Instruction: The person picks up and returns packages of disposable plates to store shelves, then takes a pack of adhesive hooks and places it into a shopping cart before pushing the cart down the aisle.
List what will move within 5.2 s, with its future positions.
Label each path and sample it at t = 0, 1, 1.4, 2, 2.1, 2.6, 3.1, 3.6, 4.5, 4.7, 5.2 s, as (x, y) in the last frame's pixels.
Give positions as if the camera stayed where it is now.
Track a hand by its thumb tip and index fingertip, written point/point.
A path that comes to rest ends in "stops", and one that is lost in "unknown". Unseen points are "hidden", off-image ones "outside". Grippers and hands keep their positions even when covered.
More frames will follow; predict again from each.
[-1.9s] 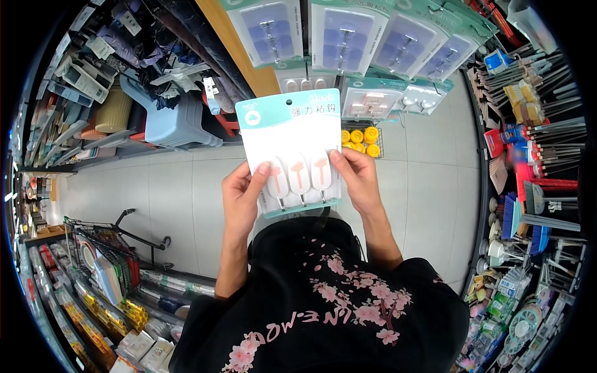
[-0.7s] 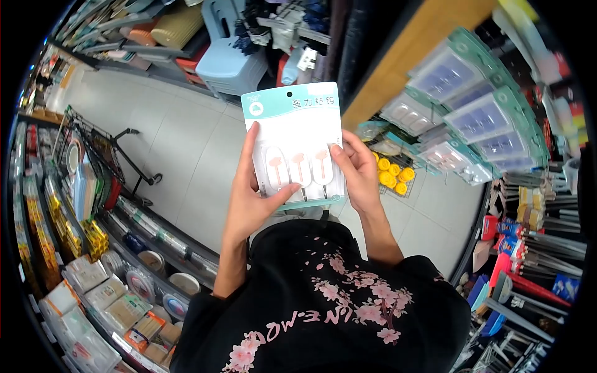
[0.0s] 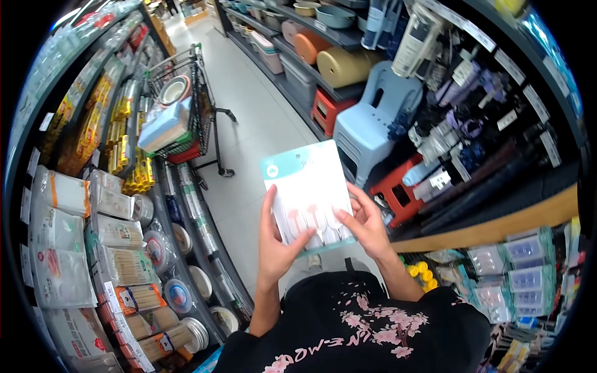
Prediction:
teal and white pack of adhesive hooks: (308, 199) (281, 90) (270, 77) (235, 49) (229, 47) (214, 46) (202, 44) (184, 65) (169, 96) stops
left hand: (315, 229)/(278, 186) (290, 95)/(257, 81) (282, 76)/(254, 65) (233, 50)/(217, 49) (226, 49)/(211, 48) (212, 43)/(200, 44) (205, 35)/(192, 41) (190, 57)/(181, 65) (178, 85)/(168, 95) stops
right hand: (341, 212)/(344, 183) (305, 85)/(303, 77) (292, 68)/(289, 65) (248, 41)/(249, 39) (240, 39)/(241, 38) (224, 37)/(224, 39) (210, 33)/(207, 36) (188, 51)/(186, 54) (176, 83)/(172, 83) stops

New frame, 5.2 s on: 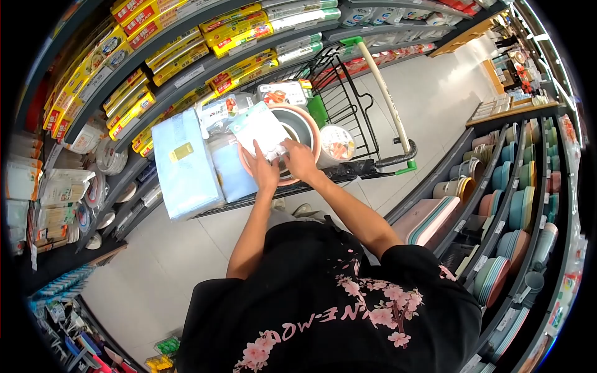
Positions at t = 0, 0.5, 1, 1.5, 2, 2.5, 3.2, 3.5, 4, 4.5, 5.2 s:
teal and white pack of adhesive hooks: (260, 132) (272, 141) stops
left hand: (279, 159)/(257, 141) (333, 152)/(314, 139) (456, 164)/(447, 155) (472, 153)/(463, 142) (460, 100)/(446, 89) (418, 90)/(405, 85) (382, 90)/(380, 97) (383, 87)/(381, 93) (377, 85)/(376, 90) (374, 91)/(371, 96) (358, 105)/(357, 110)
right hand: (288, 155)/(286, 144) (350, 157)/(350, 146) (458, 168)/(456, 162) (467, 157)/(466, 146) (457, 111)/(454, 91) (426, 93)/(417, 79) (373, 71)/(371, 70) (372, 71)/(369, 70) (365, 68)/(362, 68) (359, 73)/(355, 74) (348, 89)/(342, 88)

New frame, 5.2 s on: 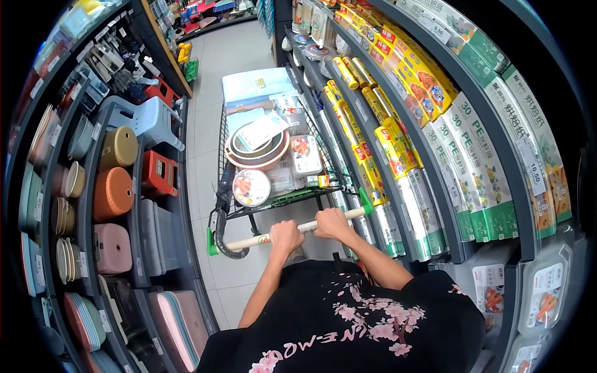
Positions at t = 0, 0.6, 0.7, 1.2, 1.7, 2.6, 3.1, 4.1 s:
left hand: (300, 231)/(296, 231) (288, 218)/(285, 217) (287, 217)/(285, 216) (290, 215)/(286, 215) (291, 214)/(288, 215) (266, 272)/(264, 271) (265, 299)/(267, 299) (230, 296)/(235, 292)
right hand: (320, 228)/(324, 225) (310, 213)/(313, 211) (309, 214)/(312, 211) (311, 210)/(313, 208) stops

